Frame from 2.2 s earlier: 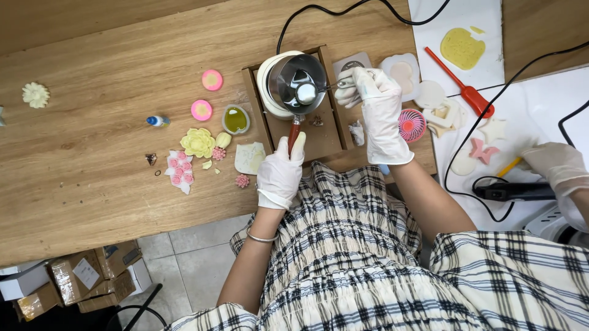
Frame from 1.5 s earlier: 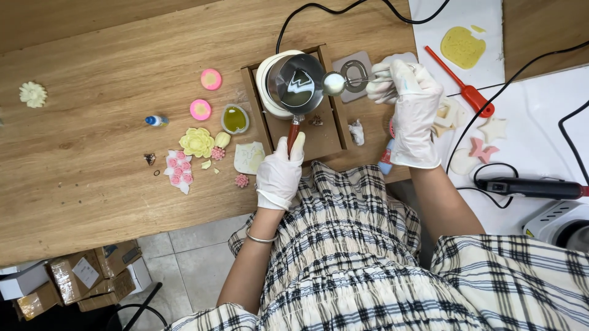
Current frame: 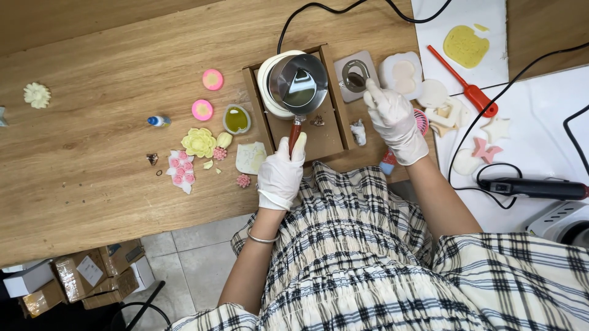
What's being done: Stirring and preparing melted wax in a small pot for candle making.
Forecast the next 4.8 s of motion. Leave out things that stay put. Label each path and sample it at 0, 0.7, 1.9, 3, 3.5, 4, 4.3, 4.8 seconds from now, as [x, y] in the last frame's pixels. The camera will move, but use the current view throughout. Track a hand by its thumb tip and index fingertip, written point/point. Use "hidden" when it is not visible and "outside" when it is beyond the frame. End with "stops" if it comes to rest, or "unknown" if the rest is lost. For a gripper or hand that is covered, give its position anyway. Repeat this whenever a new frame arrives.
small metal spoon: [360, 84] [321, 82] [330, 85] [362, 81] [359, 86] [364, 59] [323, 82] [313, 91]
right hand: [369, 97]/[367, 82] [342, 86]/[340, 75] [380, 67]/[363, 72] [395, 69]/[383, 75] [371, 87]/[373, 81] [397, 79]/[393, 66] [358, 83]/[352, 73] [355, 74]/[342, 78]

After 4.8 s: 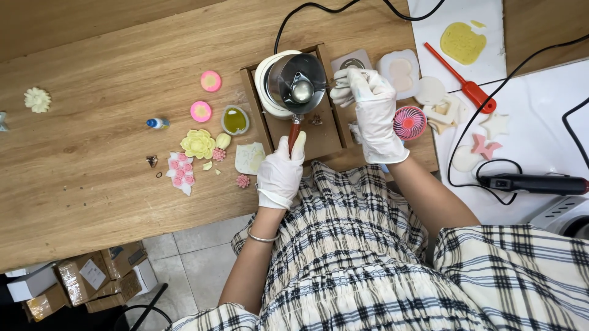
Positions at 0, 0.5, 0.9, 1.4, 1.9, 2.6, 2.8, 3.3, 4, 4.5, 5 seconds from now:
small metal spoon: [311, 90] [328, 84] [356, 74] [363, 79] [363, 81] [362, 76] [358, 67] [316, 86] [328, 88] [366, 72] [365, 80]
right hand: [353, 72]/[340, 76] [377, 66]/[360, 71] [409, 61]/[394, 68] [406, 65]/[393, 74] [395, 67]/[384, 74] [373, 91]/[372, 76] [387, 85]/[384, 73] [343, 87]/[339, 77] [378, 68]/[363, 74] [416, 59]/[402, 68] [394, 69]/[385, 74]

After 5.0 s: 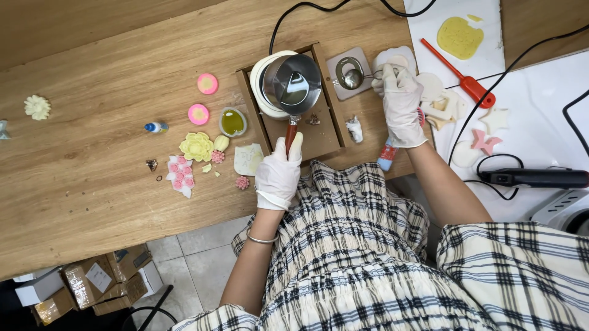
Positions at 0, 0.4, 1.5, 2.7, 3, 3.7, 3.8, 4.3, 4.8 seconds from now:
small metal spoon: [361, 78] [360, 80] [305, 93] [375, 68] [374, 70] [371, 66] [369, 63] [362, 57] [309, 86]
right hand: [389, 66]/[381, 72] [372, 84]/[373, 76] [342, 75]/[331, 77] [419, 54]/[399, 63] [407, 55]/[396, 64] [385, 70]/[386, 61] [382, 73]/[382, 60] [396, 65]/[391, 57] [335, 80]/[330, 73]

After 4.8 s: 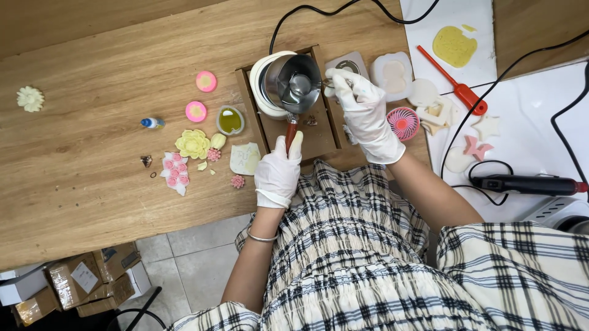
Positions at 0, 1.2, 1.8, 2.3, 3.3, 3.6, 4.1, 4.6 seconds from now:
small metal spoon: [310, 85] [359, 82] [357, 82] [368, 73] [304, 90] [314, 86] [358, 72] [356, 80]
right hand: [337, 79]/[332, 73] [396, 68]/[386, 74] [370, 88]/[370, 80] [381, 87]/[379, 80] [343, 66]/[333, 71] [358, 63]/[347, 72] [406, 53]/[389, 60] [393, 62]/[384, 71]

